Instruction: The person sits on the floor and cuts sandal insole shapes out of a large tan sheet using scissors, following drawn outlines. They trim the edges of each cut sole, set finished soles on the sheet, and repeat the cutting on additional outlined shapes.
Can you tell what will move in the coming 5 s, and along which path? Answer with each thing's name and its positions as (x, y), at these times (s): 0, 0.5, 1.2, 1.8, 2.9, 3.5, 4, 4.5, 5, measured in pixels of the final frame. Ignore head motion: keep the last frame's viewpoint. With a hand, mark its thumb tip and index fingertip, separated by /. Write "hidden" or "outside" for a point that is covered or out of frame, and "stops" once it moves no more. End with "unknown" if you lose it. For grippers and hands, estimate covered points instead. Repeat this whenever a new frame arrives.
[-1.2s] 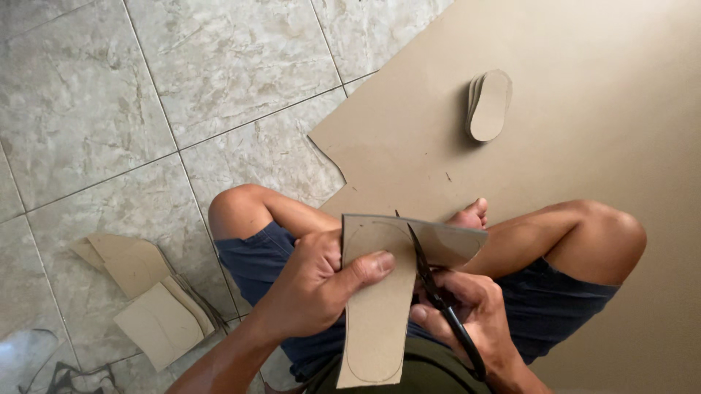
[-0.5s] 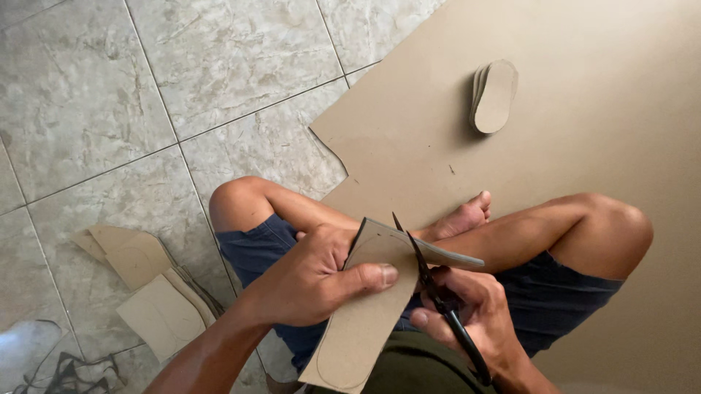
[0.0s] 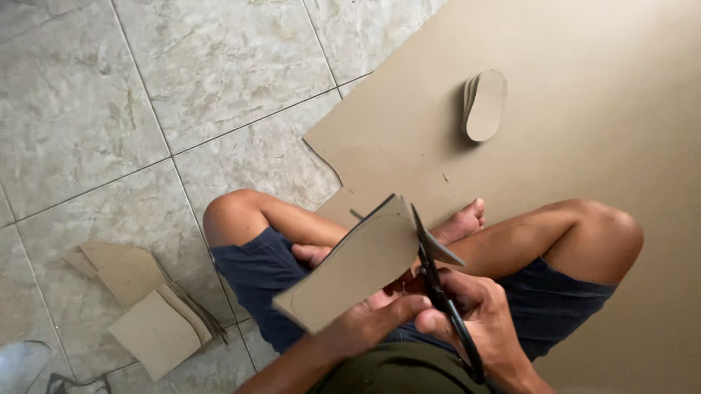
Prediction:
black scissors: (439, 295) (433, 303) (437, 305) (436, 316) (429, 319) (429, 322) (429, 320) (443, 323) (434, 298)
tan sheet piece with insole outline: (353, 266) (346, 282) (336, 277) (332, 262) (341, 243) (355, 259) (368, 274) (390, 294) (402, 315)
left hand: (413, 284)/(404, 263) (383, 270)/(389, 266) (381, 271)/(397, 280) (374, 274)/(385, 282) (348, 250)/(354, 267) (361, 261)/(365, 275) (374, 272)/(382, 286) (391, 286)/(402, 293) (390, 280)/(402, 272)
right hand: (422, 325)/(415, 292) (426, 330)/(410, 294) (435, 336)/(410, 294) (429, 349)/(406, 302) (426, 360)/(410, 318) (413, 353)/(418, 326) (411, 331)/(414, 314) (412, 336)/(421, 316) (412, 336)/(414, 303)

